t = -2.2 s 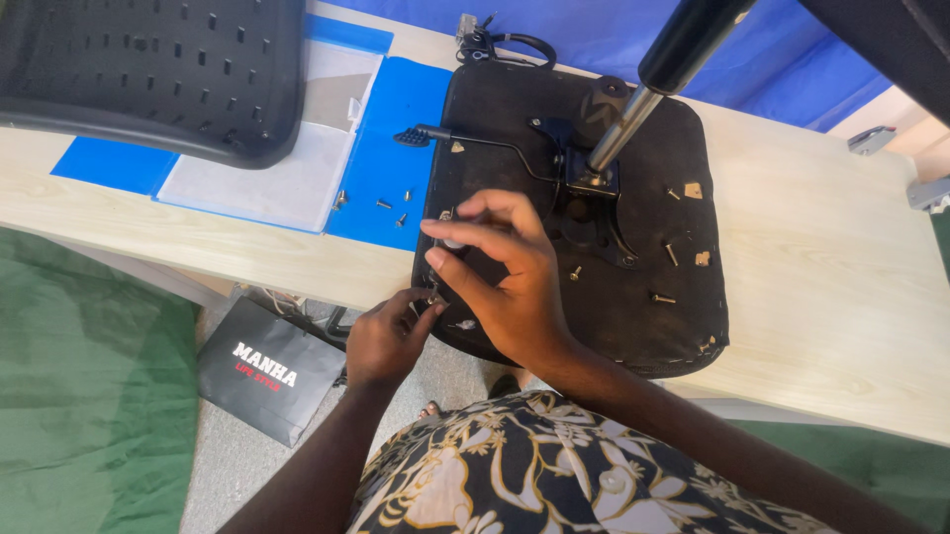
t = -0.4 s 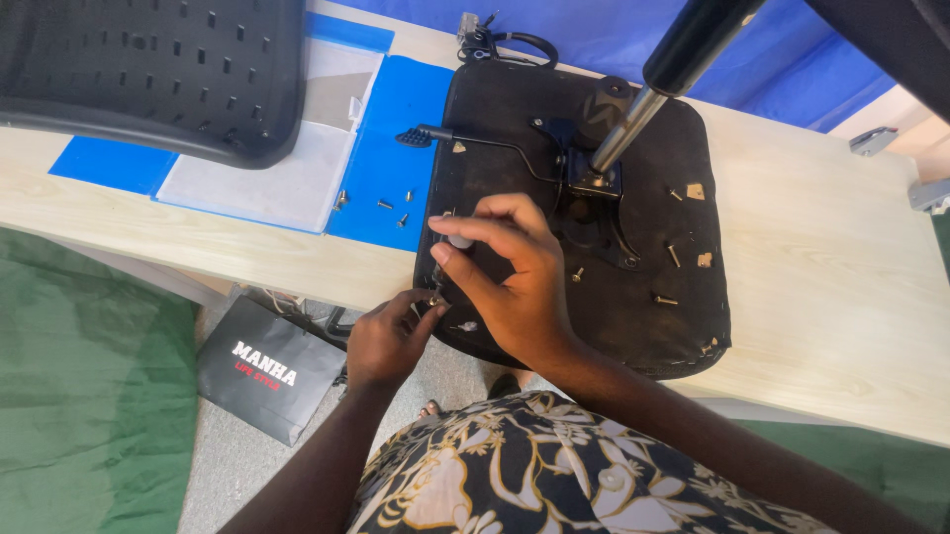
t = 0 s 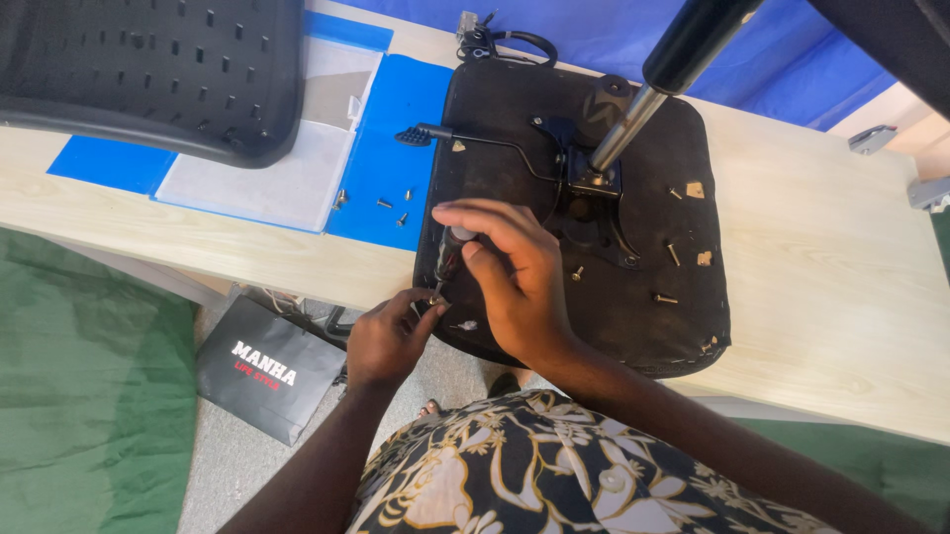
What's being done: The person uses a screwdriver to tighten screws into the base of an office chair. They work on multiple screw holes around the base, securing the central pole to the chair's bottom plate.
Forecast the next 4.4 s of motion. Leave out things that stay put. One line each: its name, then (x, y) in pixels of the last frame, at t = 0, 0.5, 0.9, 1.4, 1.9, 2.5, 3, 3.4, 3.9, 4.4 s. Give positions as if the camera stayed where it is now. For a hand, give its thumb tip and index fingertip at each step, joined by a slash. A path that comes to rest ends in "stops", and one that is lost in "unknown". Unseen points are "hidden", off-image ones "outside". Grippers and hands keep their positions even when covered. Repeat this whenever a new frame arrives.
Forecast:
right hand: (466, 246)/(442, 215) (462, 239)/(441, 214) (441, 254)/(437, 227) (443, 253)/(442, 223) (460, 243)/(442, 216) (470, 241)/(449, 214) (474, 235)/(452, 204) (449, 248)/(446, 214) (445, 243)/(441, 217) (446, 241)/(445, 212)

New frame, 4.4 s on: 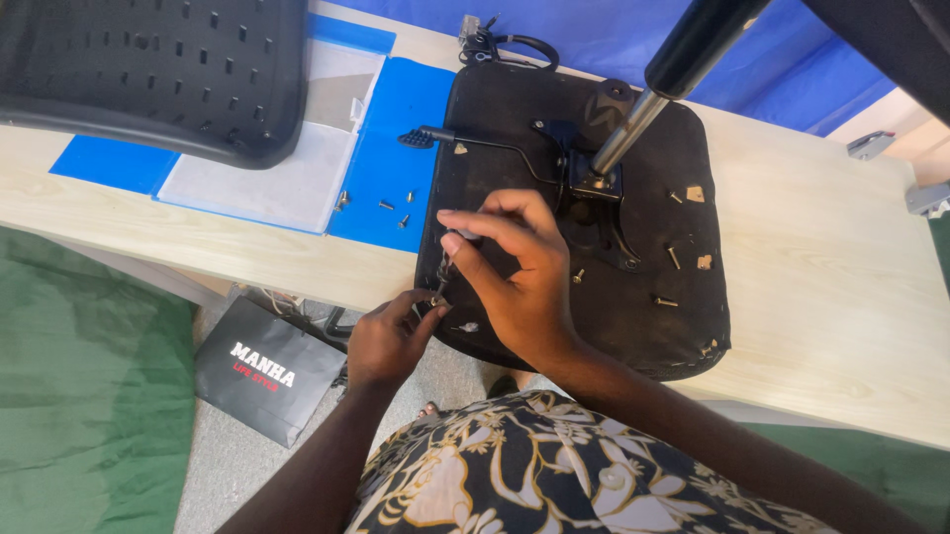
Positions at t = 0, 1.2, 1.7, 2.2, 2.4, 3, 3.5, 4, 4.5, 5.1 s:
right hand: (446, 242)/(445, 213) (448, 244)/(442, 216) (441, 250)/(437, 226) (439, 247)/(438, 220) (464, 245)/(455, 206) (465, 248)/(450, 221) (471, 243)/(449, 222) (467, 238)/(453, 200) (449, 251)/(449, 215) (447, 247)/(443, 219)

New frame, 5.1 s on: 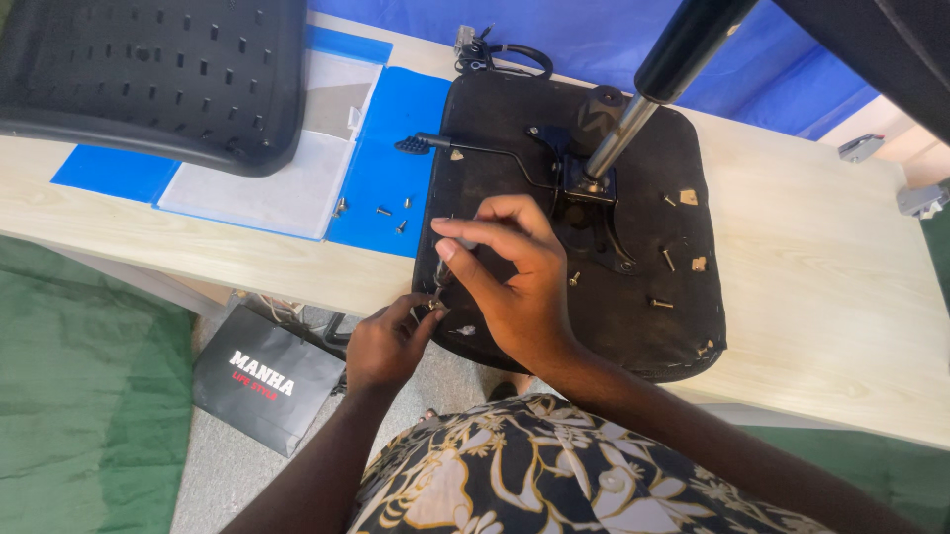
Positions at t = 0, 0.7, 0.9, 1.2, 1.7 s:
right hand: (444, 251)/(440, 223) (452, 248)/(449, 211) (473, 238)/(447, 213) (441, 253)/(441, 227) (455, 249)/(444, 229)

